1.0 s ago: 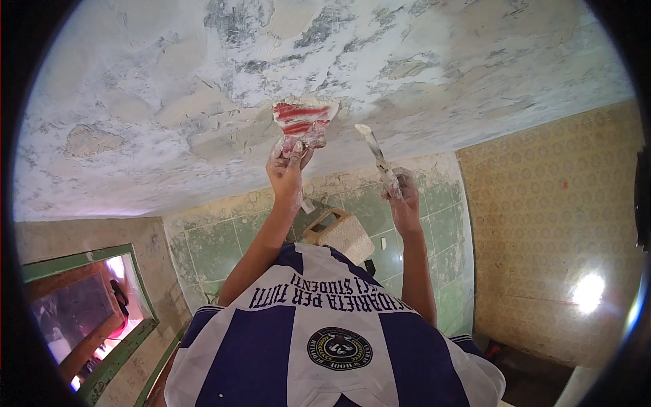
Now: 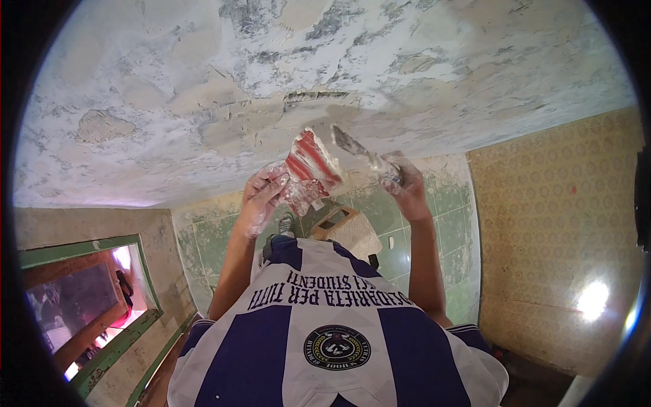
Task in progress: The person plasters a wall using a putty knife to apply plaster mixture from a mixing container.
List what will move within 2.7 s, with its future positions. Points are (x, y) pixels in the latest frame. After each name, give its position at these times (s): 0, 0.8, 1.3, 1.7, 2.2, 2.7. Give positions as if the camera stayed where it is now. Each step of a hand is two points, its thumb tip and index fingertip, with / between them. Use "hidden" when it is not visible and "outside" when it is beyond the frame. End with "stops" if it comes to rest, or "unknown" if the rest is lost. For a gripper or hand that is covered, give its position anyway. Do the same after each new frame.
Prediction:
wide red plaster spreader: (308, 168) (280, 159) (283, 165) (286, 166) (275, 166) (267, 168)
narrow metal putty knife: (367, 156) (370, 174) (345, 178) (349, 171) (362, 158) (348, 166)
left hand: (279, 180)/(283, 170) (254, 177)/(256, 172) (260, 183)/(263, 173) (252, 175)/(254, 167) (240, 168)/(242, 162) (234, 168)/(239, 161)
right hand: (379, 181)/(380, 160) (395, 197)/(389, 188) (375, 195)/(375, 189) (376, 193)/(368, 177) (382, 177)/(385, 156) (376, 180)/(372, 159)

